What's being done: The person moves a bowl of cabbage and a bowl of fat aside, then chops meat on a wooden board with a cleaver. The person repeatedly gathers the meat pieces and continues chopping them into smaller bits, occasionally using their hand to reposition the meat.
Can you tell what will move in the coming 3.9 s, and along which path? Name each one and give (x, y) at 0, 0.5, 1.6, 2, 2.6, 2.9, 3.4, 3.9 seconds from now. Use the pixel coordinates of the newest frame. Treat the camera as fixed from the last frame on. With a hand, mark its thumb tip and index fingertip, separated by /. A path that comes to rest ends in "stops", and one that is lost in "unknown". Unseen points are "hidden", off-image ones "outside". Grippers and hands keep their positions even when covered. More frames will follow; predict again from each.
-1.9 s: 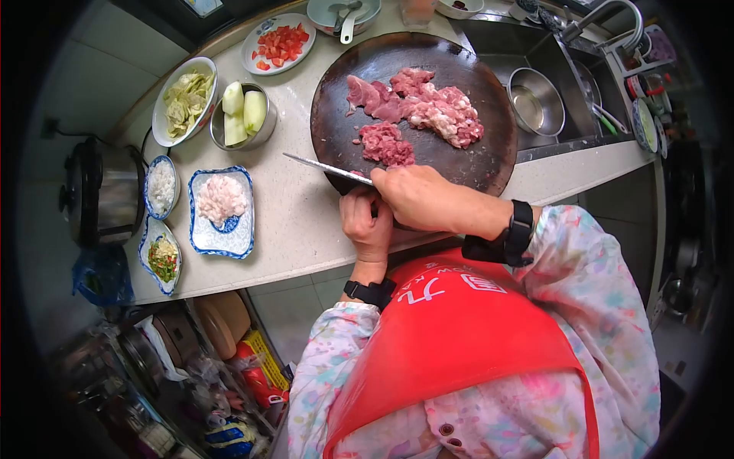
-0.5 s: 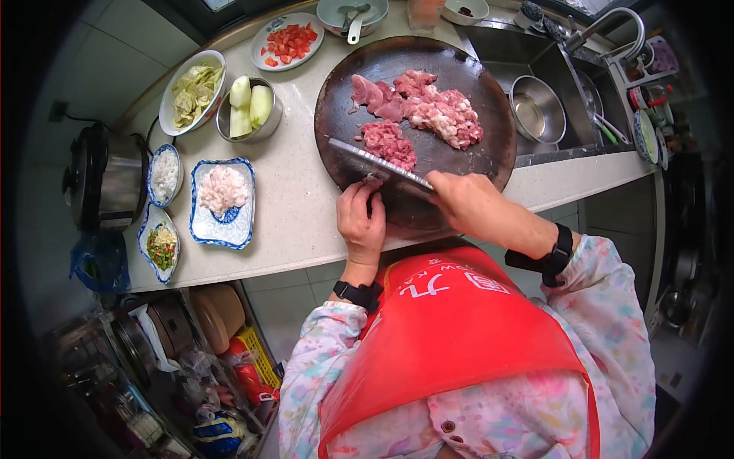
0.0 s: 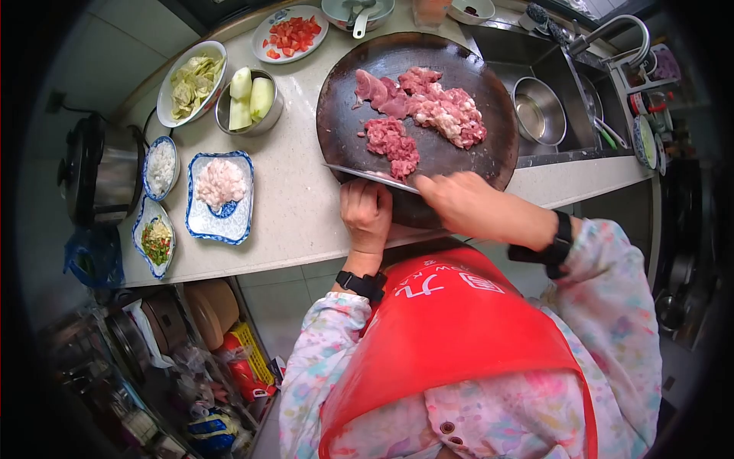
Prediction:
steel cleaver: (374, 179) (376, 180) (345, 155) (369, 178) (361, 168) (345, 141) (351, 166) (403, 152)
left hand: (377, 186)/(378, 181) (377, 185)/(377, 185) (373, 190)/(377, 186) (373, 189)/(376, 188) (372, 190)/(374, 192) (370, 191)/(373, 191) (372, 193)/(373, 194) (366, 162)/(368, 156)
right hand: (443, 205)/(433, 194) (442, 208)/(434, 192) (396, 188)/(395, 175) (431, 213)/(424, 196) (413, 205)/(417, 191) (384, 174)/(389, 159) (401, 195)/(401, 179) (446, 196)/(451, 183)

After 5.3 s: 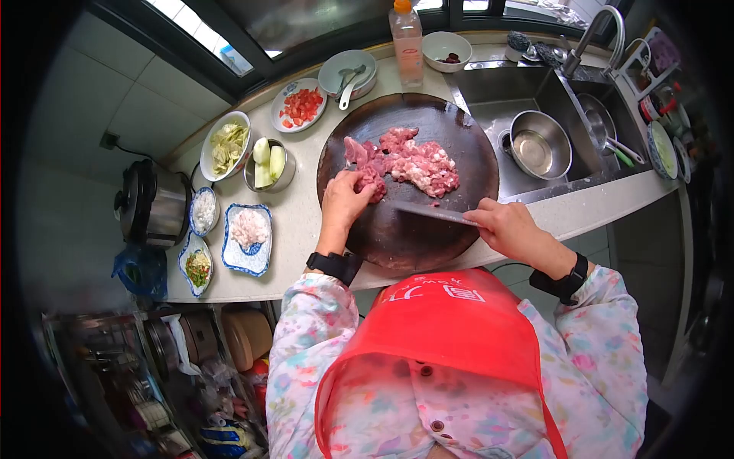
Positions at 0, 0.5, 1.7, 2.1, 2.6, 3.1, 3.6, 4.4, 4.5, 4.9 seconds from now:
steel cleaver: (434, 215) (430, 212) (435, 206) (434, 206) (432, 203) (362, 224) (369, 232) (366, 229) (356, 227) (347, 224)
long pink slab of pork: (356, 151) (357, 156) (374, 231) (374, 231) (372, 223) (363, 236) (359, 228) (353, 216) (353, 214) (364, 228)
left hand: (371, 186)/(363, 177) (349, 155)/(345, 151) (339, 206)/(335, 200) (331, 183)/(332, 179) (372, 224)/(365, 225) (368, 232)/(361, 222) (371, 231)/(357, 215) (367, 224)/(353, 212) (367, 225)/(352, 211) (364, 227)/(359, 222)
right hand: (481, 228)/(469, 219) (477, 237)/(468, 223) (480, 227)/(470, 215) (480, 228)/(470, 216) (481, 226)/(470, 214) (413, 245)/(400, 232) (420, 253)/(411, 237) (419, 249)/(408, 235) (408, 247)/(399, 234) (399, 238)/(392, 227)

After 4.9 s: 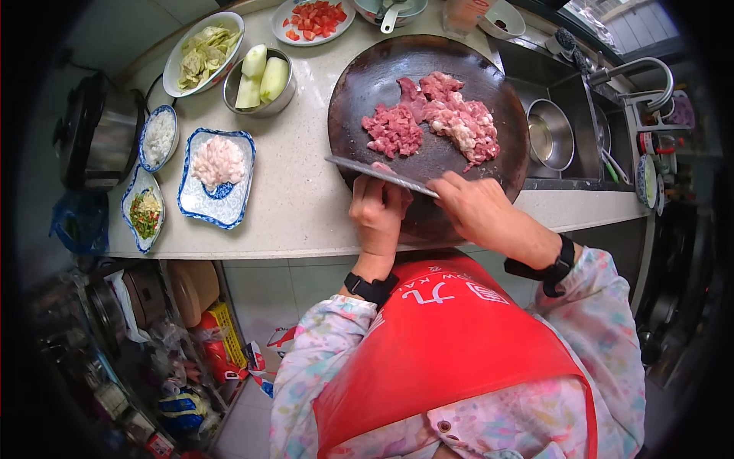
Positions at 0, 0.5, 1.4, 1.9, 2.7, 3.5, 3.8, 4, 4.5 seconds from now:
steel cleaver: (381, 176) (359, 150) (384, 176) (352, 162) (338, 145) (373, 132) (381, 184) (409, 190) (372, 178)
long pink slab of pork: (387, 181) (391, 186) (392, 188) (396, 192) (397, 189) (397, 194) (389, 173) (390, 173) (387, 167)
right hand: (448, 207)/(443, 192) (413, 179)/(413, 167) (443, 202)/(443, 187) (410, 186)/(410, 172) (393, 170)/(397, 159) (421, 168)/(425, 159) (452, 208)/(447, 196) (476, 214)/(472, 201) (435, 198)/(433, 186)

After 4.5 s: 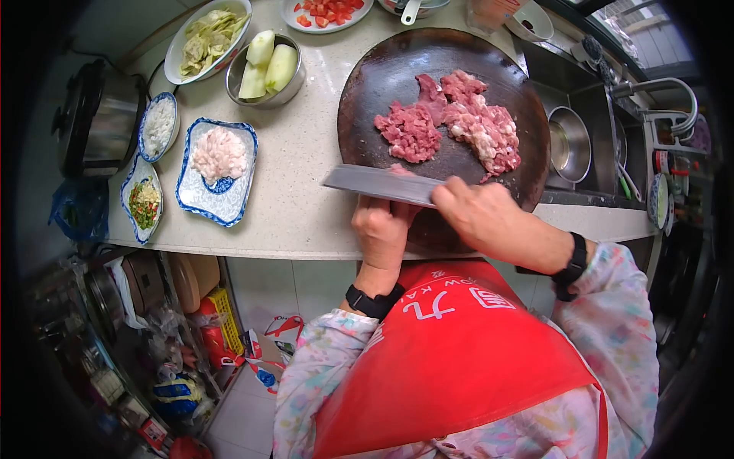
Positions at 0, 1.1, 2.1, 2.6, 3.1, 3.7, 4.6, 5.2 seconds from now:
steel cleaver: (383, 186) (359, 166) (401, 189) (353, 176) (390, 189) (348, 179) (422, 209) (392, 163)
long pink slab of pork: (399, 172) (411, 198) (409, 194) (382, 173) (406, 195) (373, 174) (404, 186) (410, 198)
left hand: (410, 189)/(395, 172) (401, 192)/(397, 185) (408, 190)/(405, 182) (400, 182)/(393, 177) (398, 190)/(400, 187) (397, 190)/(391, 180) (410, 200)/(406, 184) (406, 198)/(408, 193)
right hand: (449, 212)/(449, 199) (429, 193)/(424, 180) (479, 223)/(473, 207) (429, 201)/(424, 187) (469, 221)/(462, 206) (423, 202)/(420, 188) (489, 234)/(487, 225) (461, 194)/(456, 183)

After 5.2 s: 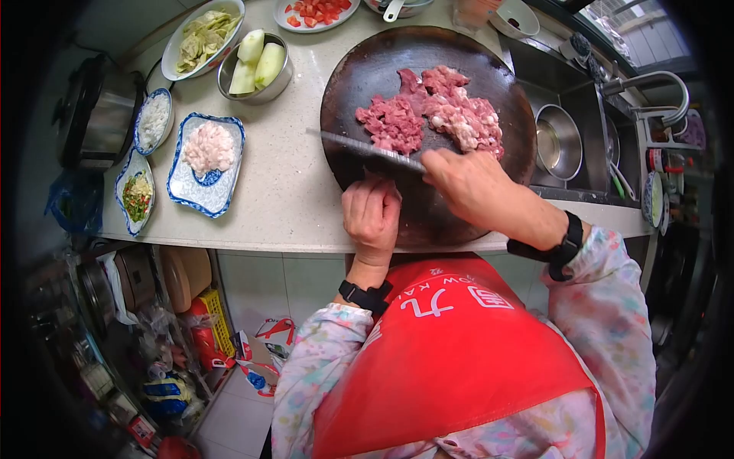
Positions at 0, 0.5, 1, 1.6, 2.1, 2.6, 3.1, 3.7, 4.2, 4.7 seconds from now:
steel cleaver: (369, 150) (349, 185) (379, 190) (372, 175) (350, 171) (350, 181) (387, 152) (448, 186) (495, 178) (490, 180)
long pink slab of pork: (390, 187) (370, 174) (379, 179) hidden hidden hidden hidden hidden hidden hidden
dark red piece of pork: (411, 87) (411, 87) (411, 87) (411, 87) (411, 87) (411, 87) (411, 87) (411, 87) (408, 94) (408, 68)
left hand: (386, 188)/(387, 182) (389, 189)/(378, 175) (386, 191)/(383, 180) (385, 191)/(386, 184) (385, 191)/(386, 182) (385, 193)/(385, 185) (408, 183)/(408, 166) (419, 157)/(405, 130) (402, 99)/(406, 81) (399, 80)/(385, 76)
right hand: (439, 181)/(434, 169) (425, 198)/(421, 186) (457, 209)/(452, 198) (446, 192)/(442, 182) (418, 184)/(415, 173) (424, 194)/(416, 181) (464, 174)/(459, 163) (495, 199)/(492, 188) (537, 220)/(538, 207) (533, 219)/(530, 201)

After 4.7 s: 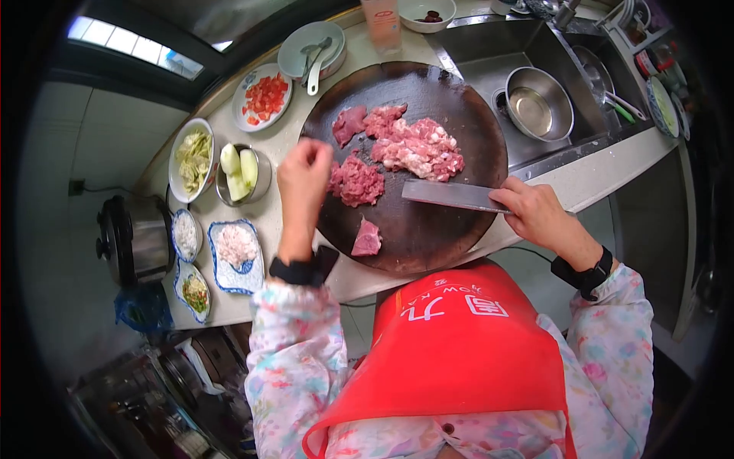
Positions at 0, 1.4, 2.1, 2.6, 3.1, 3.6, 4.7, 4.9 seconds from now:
steel cleaver: (452, 195) (338, 236) (352, 239) (326, 236) (363, 241) (319, 227) (366, 243) (367, 241)
small pink chunk of pork: (366, 239) (362, 221) (367, 225) (351, 221) (367, 225) hidden (363, 229) (362, 228)
left hand: (332, 152)/(323, 151) (379, 235)/(365, 222) (375, 233)/(364, 224) (372, 230)/(361, 224) (381, 232)/(367, 227) (371, 233)/(364, 228) stops
right hand: (511, 213)/(498, 198) (404, 253)/(378, 234) (419, 252)/(401, 236) (385, 247)/(380, 237) (430, 264)/(414, 245) (375, 235)/(366, 228) (430, 251)/(413, 238) (434, 250)/(420, 238)

